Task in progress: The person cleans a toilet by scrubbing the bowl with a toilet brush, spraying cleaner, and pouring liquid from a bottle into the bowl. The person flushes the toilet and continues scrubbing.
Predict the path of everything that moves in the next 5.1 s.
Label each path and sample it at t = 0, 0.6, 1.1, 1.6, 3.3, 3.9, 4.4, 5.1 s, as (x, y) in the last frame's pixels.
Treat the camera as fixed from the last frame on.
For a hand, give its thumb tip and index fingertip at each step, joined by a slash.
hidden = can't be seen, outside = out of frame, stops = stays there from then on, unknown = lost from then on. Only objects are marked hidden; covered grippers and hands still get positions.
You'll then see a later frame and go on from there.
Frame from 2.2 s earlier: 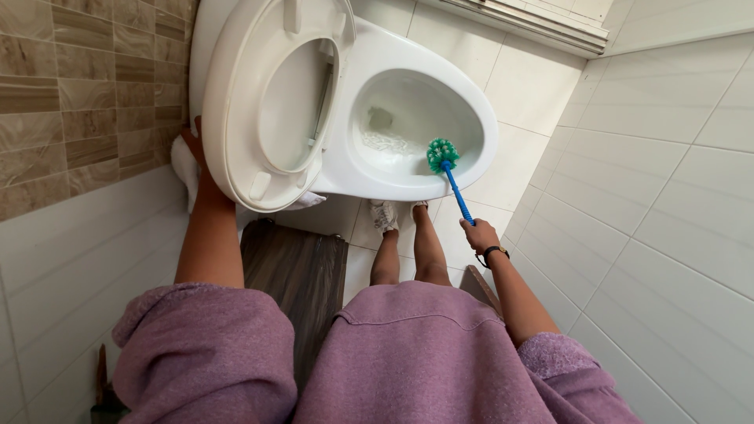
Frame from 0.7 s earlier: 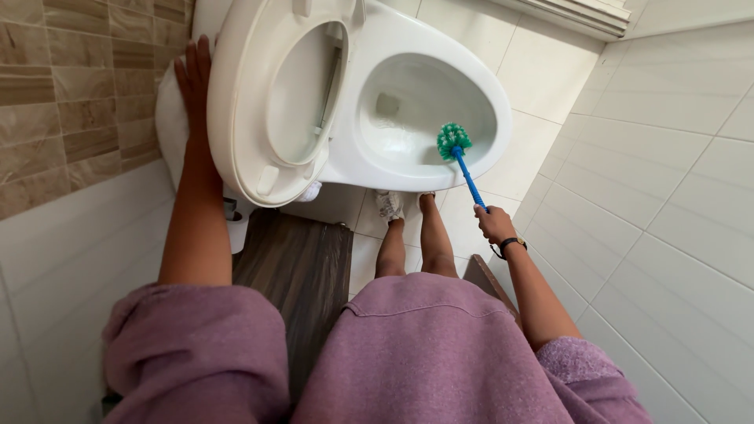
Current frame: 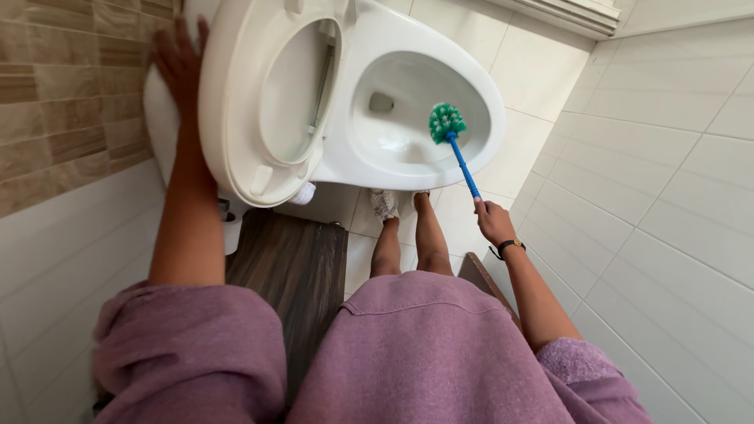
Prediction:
toilet brush with green bristles and blue handle: (458, 154) (459, 163) (539, 174) (514, 121) hidden hidden hidden hidden
left hand: (209, 44)/(200, 15) (205, 199)/(160, 198) (333, 261)/(309, 254) (385, 245)/(372, 236) (419, 417)/outside outside outside unknown
right hand: (477, 196)/(475, 217) (478, 210)/(479, 220) (520, 228)/(521, 243) (497, 162)/(498, 167) (418, 261)/(400, 257) outside outside (330, 420)/(329, 407)

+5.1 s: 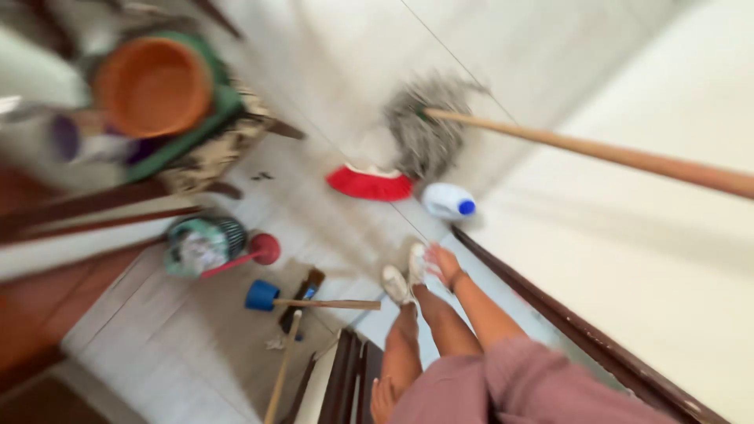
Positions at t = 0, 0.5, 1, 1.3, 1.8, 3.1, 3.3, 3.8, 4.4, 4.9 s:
large pale blue cleaner bottle: (447, 201) (451, 205) (430, 231) (422, 333) outside outside outside outside outside outside
dark blue bottle cap: (467, 207) (470, 217) (434, 225) (413, 340) hidden outside outside outside outside outside
right hand: (433, 253)/(434, 248) (450, 194)/(443, 196) (423, 246)/(430, 251) (424, 357)/(443, 328) outside outside outside outside outside outside

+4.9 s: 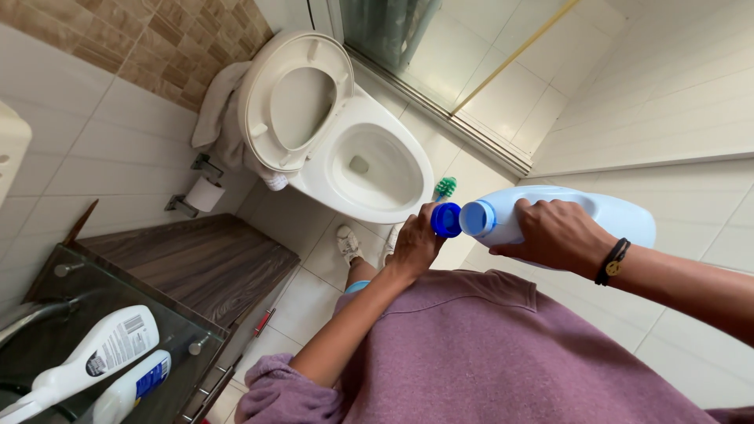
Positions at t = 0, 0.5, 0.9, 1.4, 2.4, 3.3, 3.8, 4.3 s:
large pale blue cleaner bottle: (561, 220) (589, 222) (607, 223) (621, 228) (619, 230) (385, 250) (107, 323) (21, 327)
dark blue bottle cap: (447, 220) (455, 222) (458, 223) (464, 225) (466, 224) (303, 277) (198, 406) (190, 394)
left hand: (459, 226)/(445, 202) (460, 227)/(448, 206) (464, 228)/(452, 206) (472, 234)/(457, 212) (473, 233)/(460, 210) (321, 279)/(298, 267) (219, 386)/(174, 403) (210, 377)/(168, 388)
right hand: (498, 249)/(531, 225) (505, 248)/(543, 225) (516, 250)/(548, 226) (521, 257)/(555, 226) (521, 257)/(561, 223) (392, 279)/(398, 228) (108, 349)/(113, 299) (18, 359)/(25, 311)

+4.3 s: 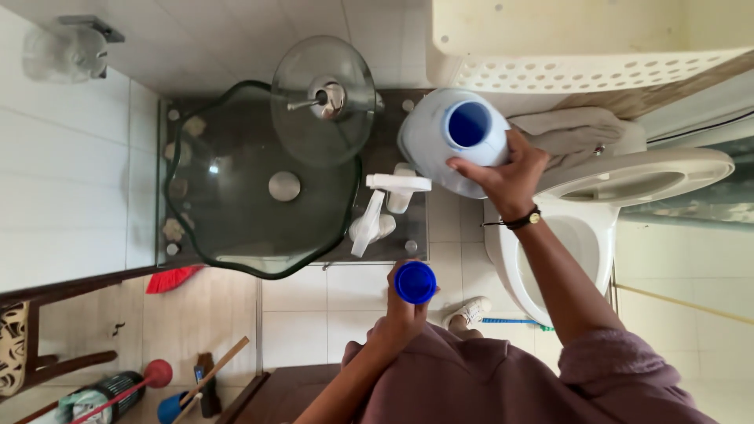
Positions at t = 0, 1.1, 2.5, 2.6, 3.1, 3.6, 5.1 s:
toilet brush with green bristles and blue handle: (518, 322) (518, 322) (518, 322) (515, 319) (523, 315) (559, 344) (643, 339)
large pale blue cleaner bottle: (454, 141) (397, 165) stops
dark blue bottle cap: (415, 283) (448, 257) (555, 259) (552, 255) (534, 235) (534, 242) (551, 284)
left hand: (441, 290)/(407, 262) (474, 272)/(452, 238) (560, 265)/(561, 249) (556, 261)/(558, 247) (531, 241)/(539, 240) (532, 253)/(537, 251) (543, 281)/(556, 274)
right hand: (440, 159)/(483, 141) (507, 176)/(529, 151) (493, 316)/(492, 324) (487, 315)/(486, 319) (494, 304)/(489, 312) (530, 343)/(524, 343) (623, 374)/(622, 367)

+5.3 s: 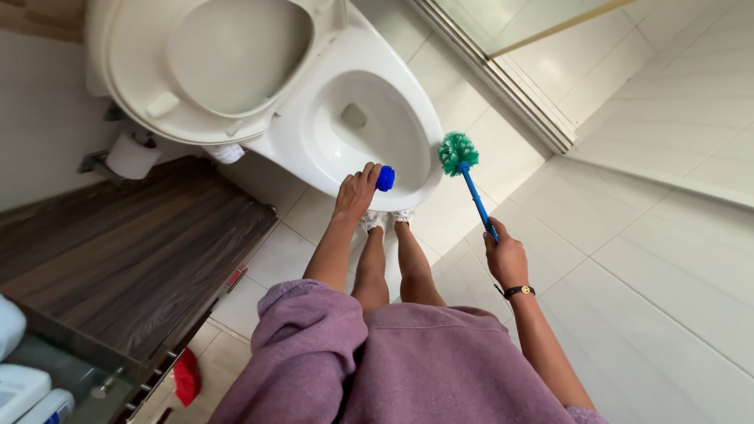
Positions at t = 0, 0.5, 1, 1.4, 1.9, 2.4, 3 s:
toilet brush with green bristles and blue handle: (472, 188) (490, 199) (471, 205) (439, 200) (387, 150) (340, 166) (351, 173)
dark blue bottle cap: (384, 178) (399, 169) (376, 120) (313, 144) (309, 196) (299, 204) (311, 208)
left hand: (375, 179)/(378, 164) (394, 171)/(395, 155) (374, 132)/(365, 107) (323, 155)/(300, 139) (324, 199)/(300, 193) (318, 202)/(288, 194) (329, 207)/(300, 198)
right hand: (486, 236)/(490, 220) (501, 246)/(505, 232) (488, 253)/(490, 237) (460, 245)/(458, 228) (394, 180)/(394, 171) (365, 194)/(360, 183) (377, 200)/(371, 188)

